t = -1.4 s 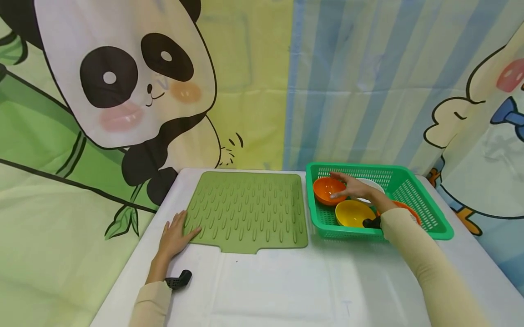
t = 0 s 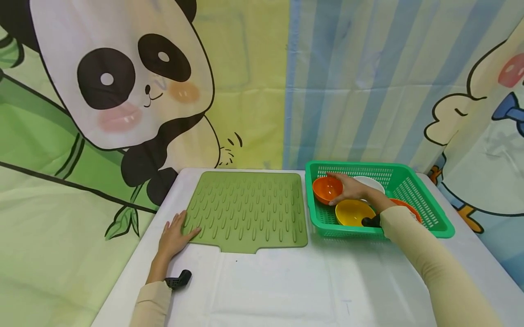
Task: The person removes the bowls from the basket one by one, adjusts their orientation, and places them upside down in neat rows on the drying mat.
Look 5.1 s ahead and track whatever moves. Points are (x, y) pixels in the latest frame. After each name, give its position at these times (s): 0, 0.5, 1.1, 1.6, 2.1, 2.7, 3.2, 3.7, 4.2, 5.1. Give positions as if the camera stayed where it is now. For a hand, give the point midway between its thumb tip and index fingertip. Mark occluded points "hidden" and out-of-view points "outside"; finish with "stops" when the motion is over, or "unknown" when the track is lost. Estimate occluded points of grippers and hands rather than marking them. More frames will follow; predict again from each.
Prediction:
orange bowl: (328, 190) (328, 190) (329, 190) (327, 189) (326, 189) (328, 188) (334, 181) (327, 171) (303, 166) (286, 185)
right hand: (327, 188) (327, 189) (328, 189) (327, 188) (325, 189) (327, 189) (332, 180) (330, 167) (310, 164) (293, 182)

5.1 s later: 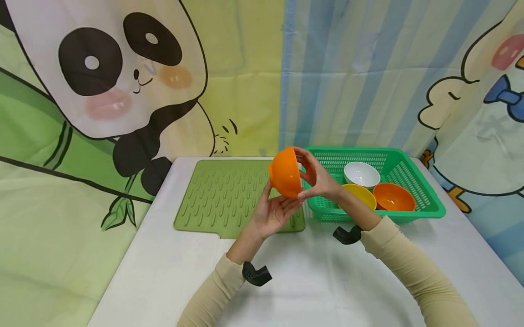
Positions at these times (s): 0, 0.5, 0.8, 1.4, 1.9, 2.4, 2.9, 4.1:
orange bowl: (286, 173) (286, 171) (286, 176) (282, 180) (282, 175) (260, 162) (235, 161) (223, 179)
left hand: (283, 184) (277, 181) (272, 181) (264, 177) (262, 173) (253, 161) (226, 159) (213, 176)
right hand: (292, 169) (292, 169) (294, 170) (288, 177) (286, 174) (264, 163) (238, 162) (228, 179)

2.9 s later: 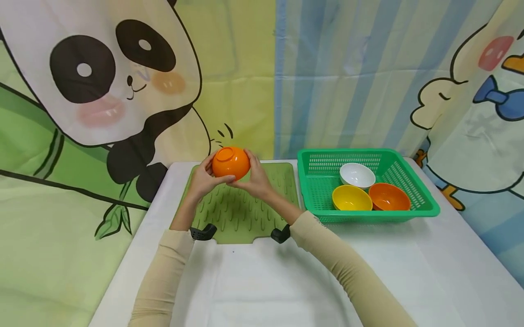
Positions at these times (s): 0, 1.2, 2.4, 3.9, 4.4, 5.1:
orange bowl: (231, 164) (219, 183) stops
left hand: (222, 163) (209, 181) stops
right hand: (234, 166) (224, 183) (229, 183) (363, 154) (359, 165) (355, 172)

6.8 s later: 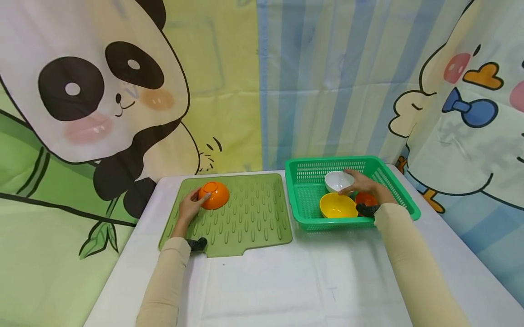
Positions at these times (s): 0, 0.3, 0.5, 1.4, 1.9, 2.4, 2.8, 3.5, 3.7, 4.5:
white bowl: (340, 181) (340, 181) (339, 178) (329, 168) (304, 167) (290, 177) (286, 179) (285, 182) (283, 187) (277, 188)
left hand: (201, 191) (201, 192) (201, 191) (202, 190) (244, 180) (273, 186) (273, 187) (269, 189) (269, 190) (265, 189)

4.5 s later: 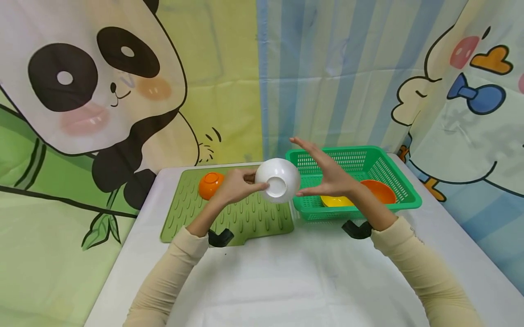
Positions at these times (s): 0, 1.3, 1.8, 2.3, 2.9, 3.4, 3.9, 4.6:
white bowl: (278, 180) (271, 188) (256, 181) (250, 177) (252, 180) (255, 184) stops
left hand: (265, 181) (257, 181) (244, 169) (240, 165) (243, 171) (246, 175) stops
right hand: (295, 169) (275, 188) (257, 181) (251, 178) (253, 180) (256, 184) stops

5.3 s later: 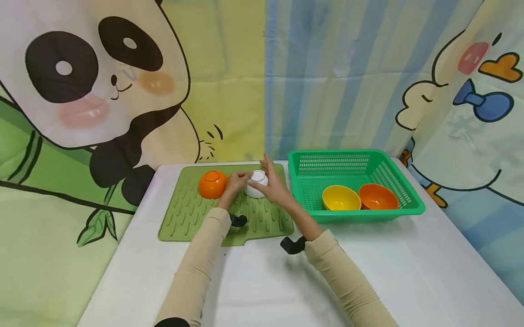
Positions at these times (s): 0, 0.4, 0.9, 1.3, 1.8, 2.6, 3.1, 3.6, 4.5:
orange bowl: (378, 197) (378, 197) (378, 197) (378, 197) (377, 199) (373, 198) (371, 195) (362, 175) (311, 172)
left hand: (249, 173) (248, 174) (248, 174) (248, 174) (248, 175) (248, 175) (249, 175) (248, 171) (306, 190)
right hand: (258, 166) (336, 137) (372, 171) (369, 185) (370, 191) (374, 191) (374, 186) (366, 167) (320, 163)

